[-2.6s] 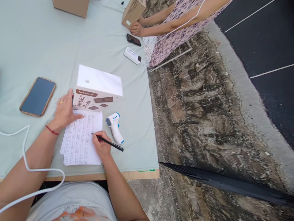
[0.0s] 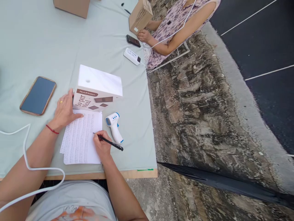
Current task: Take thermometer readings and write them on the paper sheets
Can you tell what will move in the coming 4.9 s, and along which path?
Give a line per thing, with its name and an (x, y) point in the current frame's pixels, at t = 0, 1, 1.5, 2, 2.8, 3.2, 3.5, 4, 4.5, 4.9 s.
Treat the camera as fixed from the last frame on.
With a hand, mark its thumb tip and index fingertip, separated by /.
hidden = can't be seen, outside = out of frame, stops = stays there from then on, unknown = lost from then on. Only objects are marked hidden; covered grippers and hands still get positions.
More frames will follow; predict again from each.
black pen: (109, 142) (93, 141) stops
white and blue infrared thermometer: (114, 126) (112, 123) (114, 105) (103, 98) (102, 99) (104, 115) (107, 126) (110, 131) (110, 124) (113, 128)
white Super Meal box: (97, 89) (93, 86) (92, 87) (92, 88) (92, 87) (93, 86) (91, 87) (92, 86) stops
left hand: (82, 115)/(76, 91) (78, 102)/(68, 85) (77, 101)/(73, 89) (76, 101)/(75, 90) (80, 103)/(76, 90) (79, 103)/(72, 89) (76, 104)/(70, 87) (82, 109)/(64, 83) (80, 104)/(65, 86) (68, 98)/(58, 106)
right hand: (95, 135)/(95, 137) (109, 128)/(113, 123) (109, 109)/(104, 114) (100, 99)/(99, 103) (98, 101)/(98, 104) (99, 117)/(98, 117) (100, 129)/(100, 128) (101, 134)/(101, 133) (105, 129)/(112, 124) (97, 131)/(99, 130)

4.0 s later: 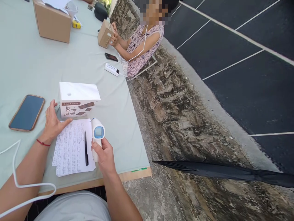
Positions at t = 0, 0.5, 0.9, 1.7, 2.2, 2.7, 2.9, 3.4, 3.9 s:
black pen: (86, 149) (86, 149) (86, 149) (103, 153) (101, 152) (99, 153) stops
white and blue infrared thermometer: (97, 138) (100, 132) (100, 135) stops
left hand: (73, 120)/(54, 99) (70, 117)/(55, 102) (58, 112)/(50, 121) (56, 114)/(45, 124) (60, 111)/(47, 123) (58, 113)/(46, 124) stops
right hand: (91, 142)/(92, 141) (97, 137)/(104, 131) (89, 140)/(91, 139) (97, 144)/(92, 140) (90, 145)/(90, 147) (88, 146)/(88, 149) stops

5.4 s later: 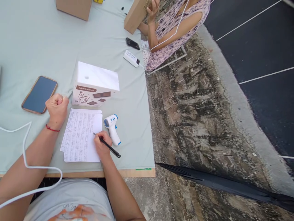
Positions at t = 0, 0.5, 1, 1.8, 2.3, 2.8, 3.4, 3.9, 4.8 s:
black pen: (107, 145) (108, 145) (89, 136) (89, 136) (89, 136) (89, 136) (89, 136) (89, 136) (120, 141)
white and blue infrared thermometer: (112, 128) (112, 128) (112, 128) (103, 97) (102, 97) (102, 96) (111, 117) (109, 123) (110, 127)
white Super Meal box: (95, 85) (95, 85) (93, 87) (91, 89) (91, 89) (90, 89) (88, 83) (89, 82) (91, 81)
left hand: (68, 100)/(55, 107) (66, 100)/(55, 107) (82, 105)/(64, 81) (77, 98)/(72, 91) (78, 99)/(73, 91) (81, 103)/(73, 91) (79, 101)/(66, 85) (73, 98)/(61, 97) (71, 100)/(60, 108)
right hand: (97, 136)/(97, 139) (100, 133)/(98, 133) (103, 133)/(102, 124) (100, 100)/(98, 105) (99, 98)/(98, 103) (99, 97)/(98, 103) (104, 122)/(103, 124) (105, 129)/(109, 123) (102, 136)/(103, 137)

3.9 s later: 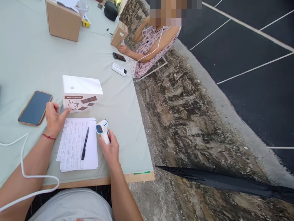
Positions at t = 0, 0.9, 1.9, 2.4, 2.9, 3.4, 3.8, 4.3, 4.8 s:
black pen: (85, 144) (114, 146) (103, 150) (103, 149) (103, 150) (103, 149) (104, 149) (104, 149) (90, 149)
left hand: (69, 109)/(57, 108) (67, 111)/(57, 119) (70, 111)/(59, 120) (69, 112)/(59, 120) (69, 112)/(59, 120) (71, 111)/(58, 120) (69, 112)/(58, 120) (69, 112)/(58, 120) (64, 108)/(54, 108)
right hand: (100, 137)/(105, 130) (98, 143)/(99, 144) (91, 144)/(90, 146) (91, 144)/(91, 146) (92, 145)/(91, 147) (92, 144)/(92, 146) (93, 144)/(92, 147) (94, 144)/(93, 146) (95, 143)/(91, 134)

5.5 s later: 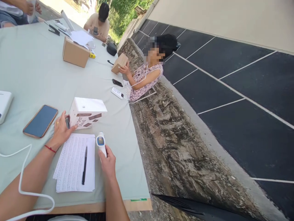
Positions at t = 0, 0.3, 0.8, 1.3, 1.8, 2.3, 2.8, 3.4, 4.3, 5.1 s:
white and blue infrared thermometer: (102, 144) (100, 126) (96, 123) (96, 123) (96, 123) (96, 123) (95, 123) (96, 124) (96, 124) (100, 132)
left hand: (76, 124)/(66, 110) (73, 121)/(71, 115) stops
right hand: (99, 149)/(100, 146) (100, 129)/(96, 132) (96, 123)/(93, 129) (95, 124)/(92, 129) (95, 124)/(92, 129) (95, 124)/(92, 130) (95, 124)/(92, 130) (94, 124)/(92, 130) (94, 125)/(91, 129) (98, 134)/(94, 137)

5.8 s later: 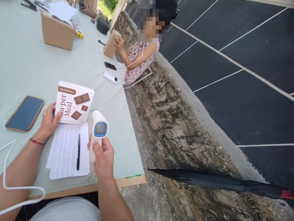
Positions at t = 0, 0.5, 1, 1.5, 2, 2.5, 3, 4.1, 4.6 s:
black pen: (79, 153) (79, 153) (82, 153) (101, 161) (97, 157) stops
white and blue infrared thermometer: (98, 133) (101, 137) (103, 141) stops
white Super Meal box: (74, 103) (75, 103) (80, 107) stops
left hand: (61, 113)/(56, 102) (63, 114)/(57, 102) (69, 122)/(62, 107) (69, 130)/(65, 108) (69, 130)/(65, 107) (70, 131)/(65, 106) (70, 131)/(66, 106) (70, 130)/(67, 108) (69, 129)/(66, 109)
right hand: (91, 141)/(88, 136) (99, 142)/(104, 137) (80, 148)/(81, 141) (92, 154)/(88, 150) (86, 150)/(84, 149) (84, 151)/(82, 152) stops

